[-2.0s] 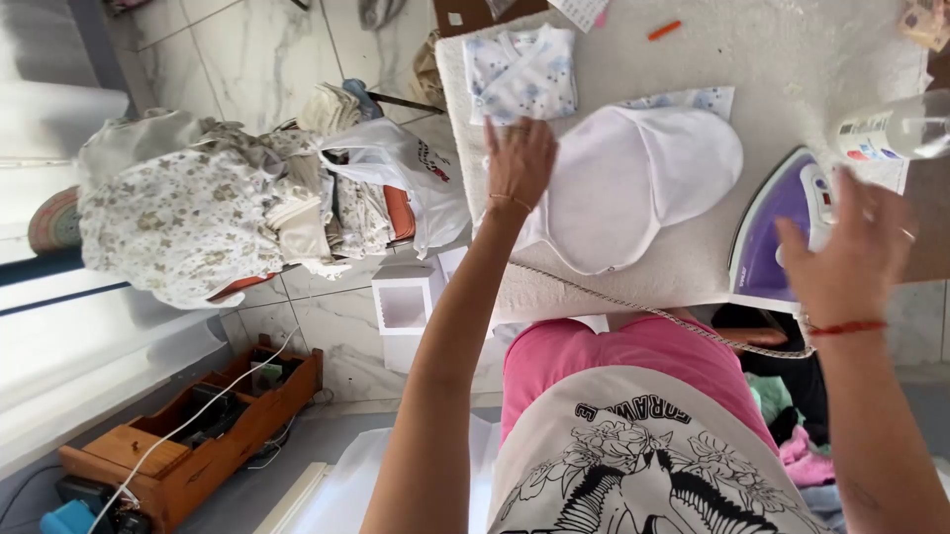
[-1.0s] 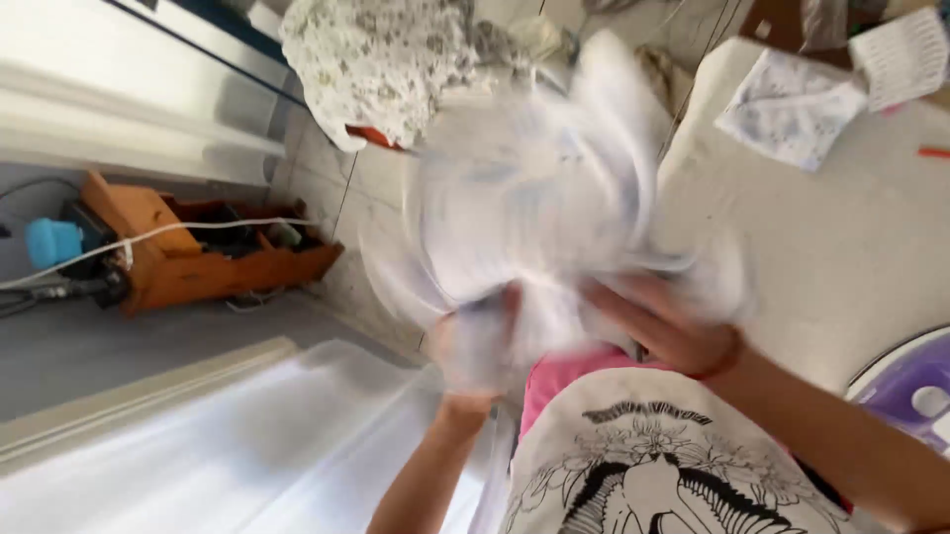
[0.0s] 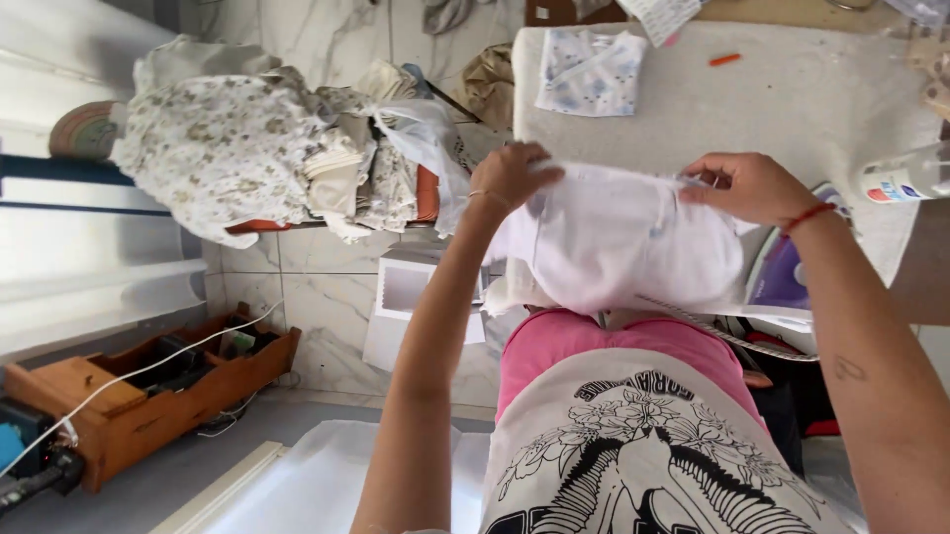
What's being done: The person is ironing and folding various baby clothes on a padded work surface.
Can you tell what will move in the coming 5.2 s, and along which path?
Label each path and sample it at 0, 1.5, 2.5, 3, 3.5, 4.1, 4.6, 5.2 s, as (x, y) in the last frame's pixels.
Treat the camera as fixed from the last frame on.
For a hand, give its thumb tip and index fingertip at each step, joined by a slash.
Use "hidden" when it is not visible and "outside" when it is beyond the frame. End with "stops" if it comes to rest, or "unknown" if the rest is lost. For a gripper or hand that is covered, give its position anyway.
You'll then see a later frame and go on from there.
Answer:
white baby wrap shirt with blue print: (623, 234) (629, 161) (663, 169) (666, 169) (652, 169) stops
purple and white steam iron: (787, 267) (787, 267) (787, 267) (787, 267) (787, 267) (697, 231) (669, 222) (673, 201)
left hand: (557, 172)/(546, 164) (619, 217)/(633, 210) (630, 196)/(624, 199) (656, 181)/(665, 179) (697, 187)/(702, 140) (588, 203)/(588, 181) (547, 216)/(512, 189) (547, 223)/(512, 192)
right hand: (684, 190)/(683, 176) (749, 168)/(757, 130) (723, 152)/(714, 132) (681, 180)/(694, 151) (713, 216)/(752, 185) (736, 208)/(776, 175) (675, 200)/(712, 169) (683, 179)/(722, 154)

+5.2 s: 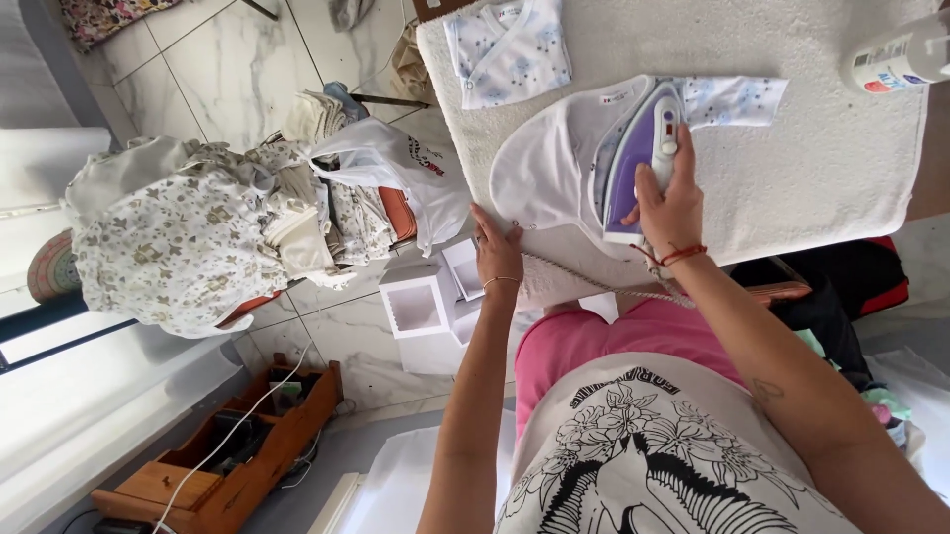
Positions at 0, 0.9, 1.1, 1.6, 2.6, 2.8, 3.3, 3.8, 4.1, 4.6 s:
white baby wrap shirt with blue print: (586, 160) (586, 160) (646, 128) (644, 168) (609, 157) stops
purple and white steam iron: (646, 166) (632, 212) (641, 212) (722, 215) (801, 186) (802, 175) (642, 164) (640, 156) (638, 158) (638, 165)
left hand: (520, 229)/(472, 209) (510, 211)/(480, 179) (647, 100)/(659, 90) (726, 85)/(718, 71) (699, 165)/(702, 117) (700, 193)/(698, 129) (547, 233)/(556, 224) (518, 233)/(519, 224) (521, 236)/(518, 232) (518, 236)/(515, 233)
right hand: (642, 169)/(679, 125) (629, 213)/(662, 171) (636, 219)/(668, 175) (711, 231)/(729, 183) (797, 203)/(834, 152) (798, 190)/(841, 137) (636, 174)/(676, 131) (629, 168)/(666, 124) stops

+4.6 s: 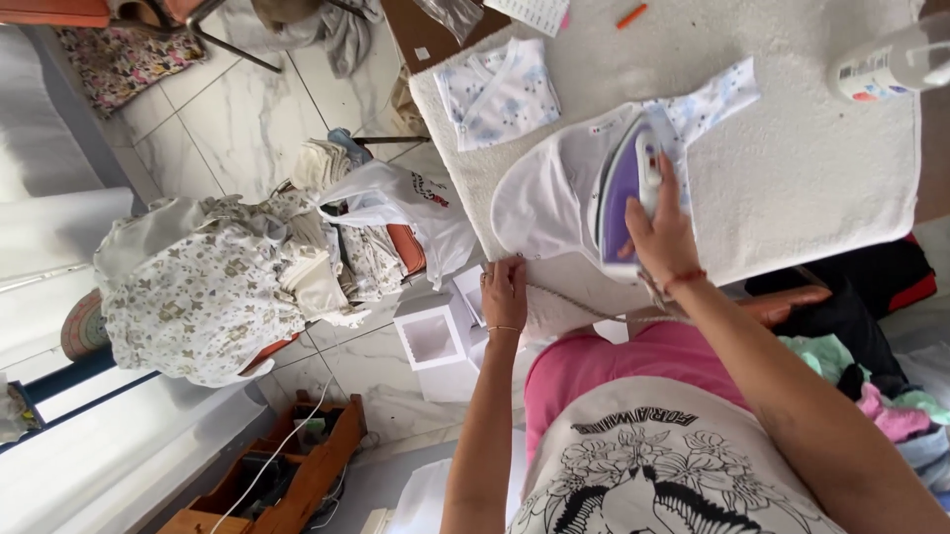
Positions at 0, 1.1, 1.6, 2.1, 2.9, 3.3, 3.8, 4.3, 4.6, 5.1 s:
white baby wrap shirt with blue print: (582, 185) (582, 185) (582, 185) (582, 185) (582, 185) (582, 185) (582, 185) (580, 137) (579, 124) (601, 120)
purple and white steam iron: (631, 193) (676, 232) (770, 206) (766, 125) (749, 111) (756, 119) (765, 189) (750, 219) stops
left hand: (522, 266)/(519, 263) (522, 259)/(519, 261) (525, 249)/(527, 248) (670, 115)/(643, 103) (653, 115)/(629, 132) (580, 170)/(567, 151) (519, 240)/(498, 243) (537, 235)/(514, 235) (555, 250)/(588, 244) (632, 229)/(636, 203)
right hand: (628, 201)/(659, 151) (672, 263)/(643, 210) (766, 238)/(712, 207) (773, 134)/(779, 77) (753, 122)/(734, 76) (756, 121)/(777, 64) (758, 189)/(845, 109) (606, 83)/(601, 76) (696, 96)/(666, 99) (808, 176)/(847, 158)

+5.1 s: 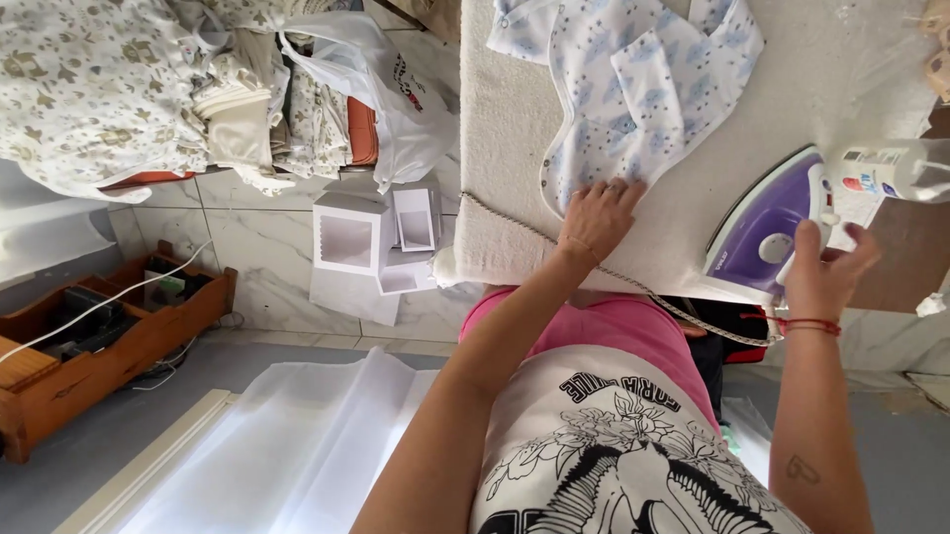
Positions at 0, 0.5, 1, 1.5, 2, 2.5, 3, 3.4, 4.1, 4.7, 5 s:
white baby wrap shirt with blue print: (646, 89) (663, 97) (655, 99) (665, 86) (647, 96) stops
purple and white steam iron: (775, 230) (753, 229) (693, 231) (684, 220) (656, 191) (619, 188) (612, 201) (607, 214) (635, 215) (636, 179) (704, 217)
left hand: (624, 212)/(640, 188) (654, 110)/(631, 104) (684, 102)/(666, 57) (665, 116)/(676, 84) (573, 137)/(562, 132) (530, 147)/(529, 141) stops
right hand: (809, 227)/(845, 226) (754, 236)/(781, 205) (691, 252)/(704, 216) (684, 231)/(706, 199) (651, 204)/(675, 169) (622, 213)/(620, 170) (617, 226)/(614, 183) (607, 239)/(602, 197) (631, 239)/(619, 199) (632, 196)/(644, 151) (704, 227)/(727, 191)

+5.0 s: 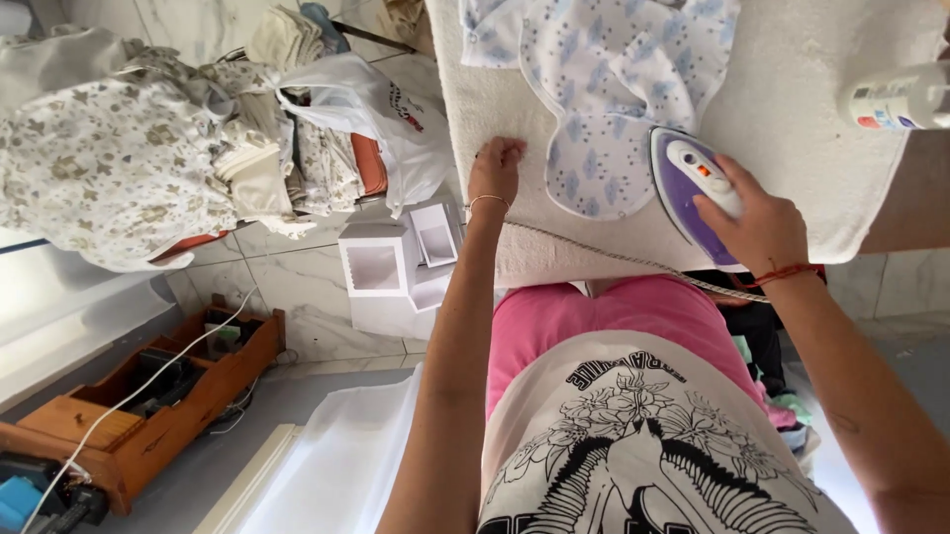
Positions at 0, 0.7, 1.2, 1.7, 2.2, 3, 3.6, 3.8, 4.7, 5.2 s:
white baby wrap shirt with blue print: (623, 86) (637, 62) (635, 213) (600, 146) (582, 151) (611, 138) (621, 144) stops
purple and white steam iron: (698, 193) (764, 176) (781, 179) stops
left hand: (511, 153)/(521, 150) (685, 145)/(653, 138) (516, 124)/(503, 148) (548, 205)/(537, 184) (455, 154)/(453, 171) (621, 167)/(624, 160) (631, 145)/(629, 136) (628, 143)/(627, 138) (615, 131)/(626, 125) (611, 129)/(625, 108)
right hand: (698, 203)/(717, 163) (753, 165)/(805, 96) (704, 142)/(693, 130) (660, 173)/(680, 155) (690, 142)/(713, 127) (661, 151)/(648, 132) (660, 143)/(658, 139) (644, 146)/(640, 136) (631, 145)/(636, 140) (633, 135)/(644, 133)

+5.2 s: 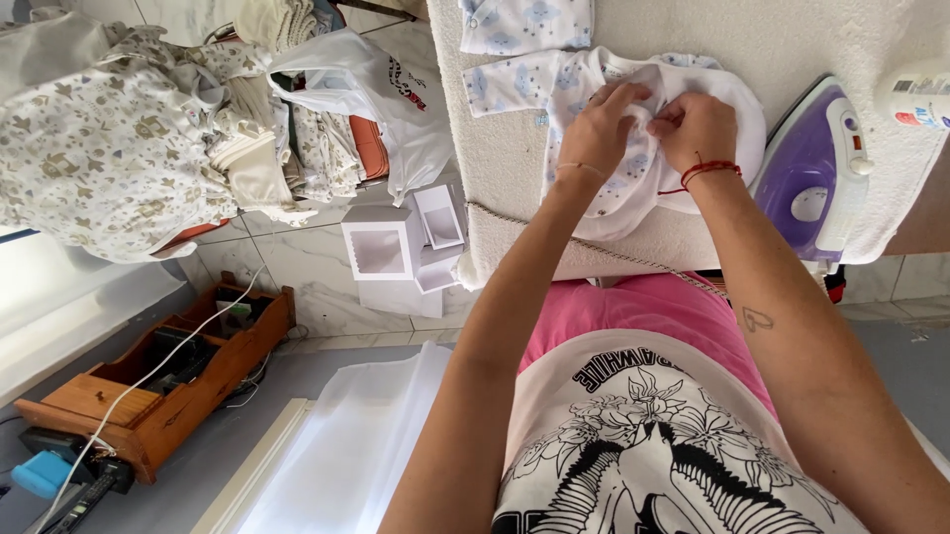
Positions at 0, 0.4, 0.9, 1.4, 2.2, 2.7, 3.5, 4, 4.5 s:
white baby wrap shirt with blue print: (635, 141) (617, 142) (584, 154) (564, 137) (584, 155) stops
purple and white steam iron: (813, 175) (813, 175) (813, 175) (813, 175) (813, 175) (586, 156) (587, 142) (577, 131) (583, 150)
left hand: (624, 121)/(640, 99) (551, 176)/(539, 172) (526, 150)/(507, 146) (461, 80)/(455, 77) (602, 195)/(586, 143) (504, 359)/(507, 372) (472, 251)/(475, 256) (475, 249)/(481, 249) (451, 291)/(461, 289)
right hand: (648, 125)/(661, 123) (649, 124)/(669, 112) (583, 120)/(570, 108) (590, 72)/(582, 73) (780, 210)/(860, 176) (567, 178)/(588, 122) (543, 165)/(548, 116) (556, 149)/(566, 99) (555, 168)/(567, 118)

